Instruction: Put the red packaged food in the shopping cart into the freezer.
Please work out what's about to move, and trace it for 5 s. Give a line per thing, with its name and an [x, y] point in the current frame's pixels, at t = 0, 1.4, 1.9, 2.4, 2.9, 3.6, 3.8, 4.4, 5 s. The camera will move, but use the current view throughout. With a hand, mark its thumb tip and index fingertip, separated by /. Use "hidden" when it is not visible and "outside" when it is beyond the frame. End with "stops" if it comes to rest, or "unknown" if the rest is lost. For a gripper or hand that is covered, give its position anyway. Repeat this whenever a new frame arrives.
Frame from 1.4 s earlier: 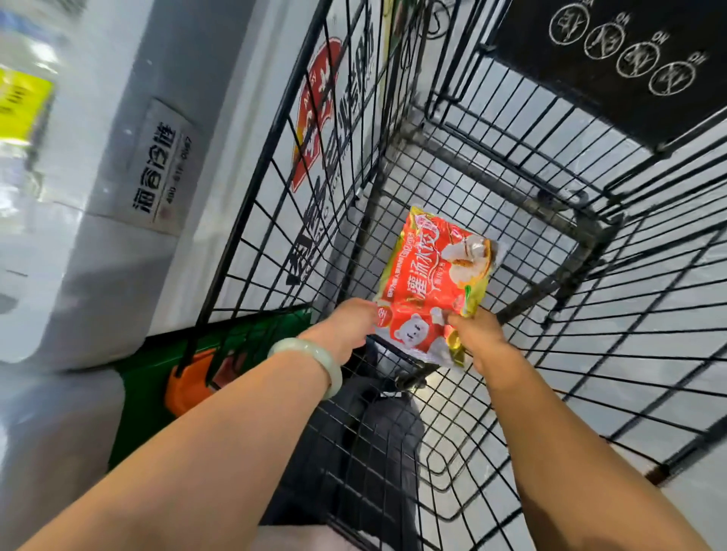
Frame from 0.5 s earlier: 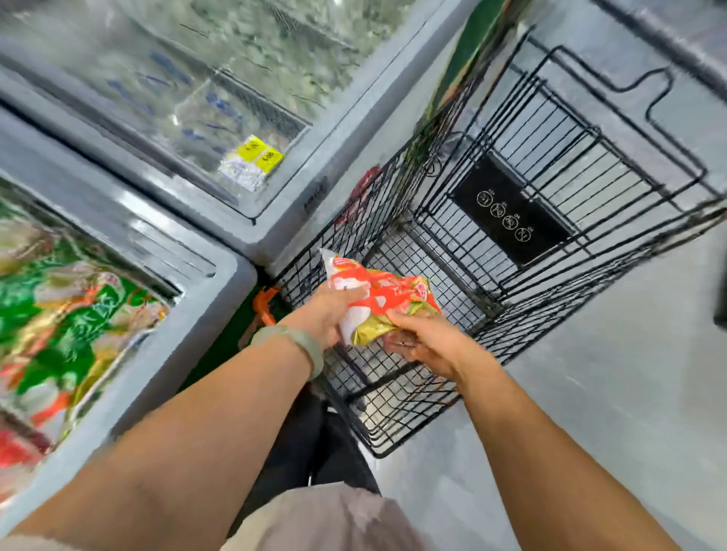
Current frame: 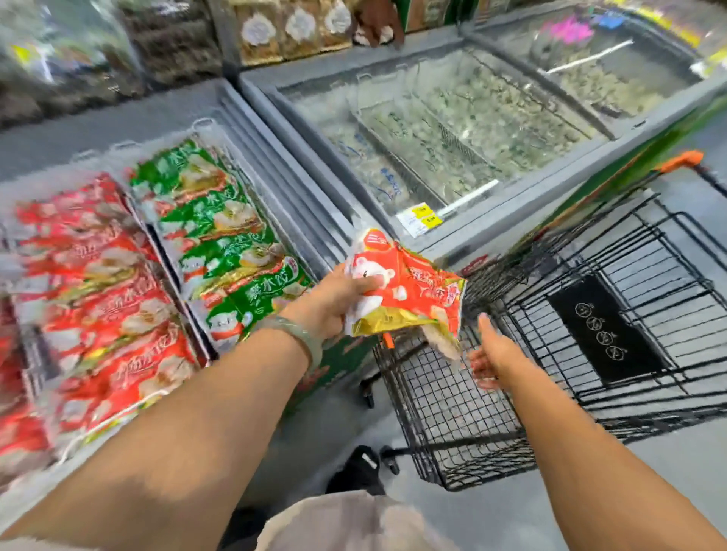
red dumpling bag: [403, 293] outside outside outside outside outside stops
left hand: [388, 282]/[392, 269] outside outside outside outside outside outside outside [7, 322]/outside
right hand: [477, 311]/[465, 358] outside/[9, 447] outside outside outside outside outside outside [60, 322]/[72, 288]

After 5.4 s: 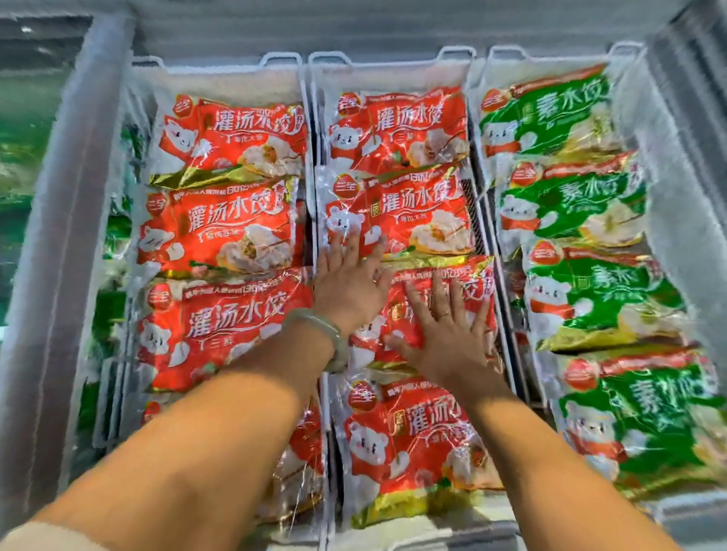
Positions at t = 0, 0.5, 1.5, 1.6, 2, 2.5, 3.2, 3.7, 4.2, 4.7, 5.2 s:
left hand: [393, 266]/[381, 231] [404, 255]/[389, 222] [406, 253]/[391, 216] [409, 266]/[390, 226] [408, 387]/[386, 350] [457, 376]/[430, 329] [648, 411]/[609, 314] [625, 281]/[590, 240] [549, 243]/[536, 209] [548, 242]/[522, 215] [454, 269]/[421, 228]
right hand: [388, 331]/[412, 276] [412, 298]/[422, 260] [410, 257]/[417, 211] [421, 277]/[428, 227] [418, 426]/[422, 363] [473, 409]/[473, 355] [625, 359]/[647, 310] [630, 259]/[633, 230] [566, 247]/[576, 201] [583, 244]/[587, 209] [582, 297]/[581, 254]

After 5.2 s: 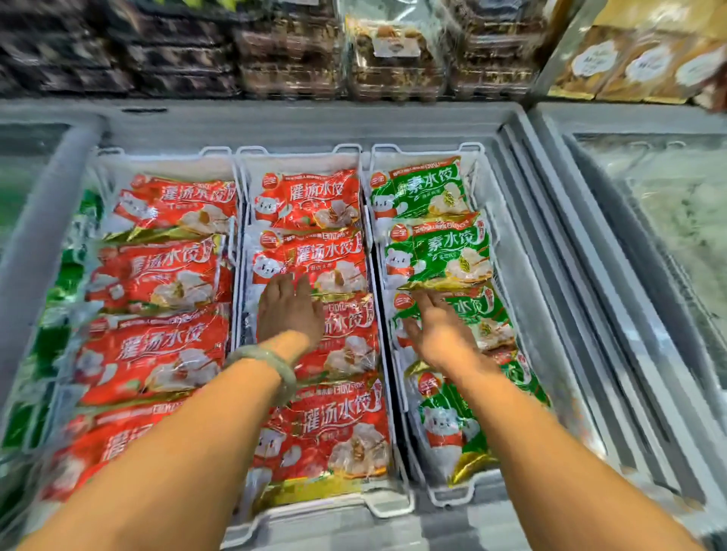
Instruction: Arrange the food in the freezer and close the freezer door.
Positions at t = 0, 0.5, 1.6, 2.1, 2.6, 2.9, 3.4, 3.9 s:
sliding glass freezer door: [25, 261] [25, 261] outside [28, 362] [293, 332] [377, 322] [429, 308] [386, 329]
left hand: [319, 298]/[300, 270] outside [31, 459]/[9, 375] [274, 437]/[252, 339] [491, 408]/[454, 319] [570, 395]/[530, 315] [604, 397]/[559, 313] [531, 431]/[524, 376]
right hand: [405, 316]/[412, 288] [165, 361]/[190, 338] [14, 438]/[48, 397] [337, 386]/[323, 355] [542, 372]/[519, 354] [616, 369]/[656, 328] [645, 361]/[679, 339] [676, 445]/[689, 390]

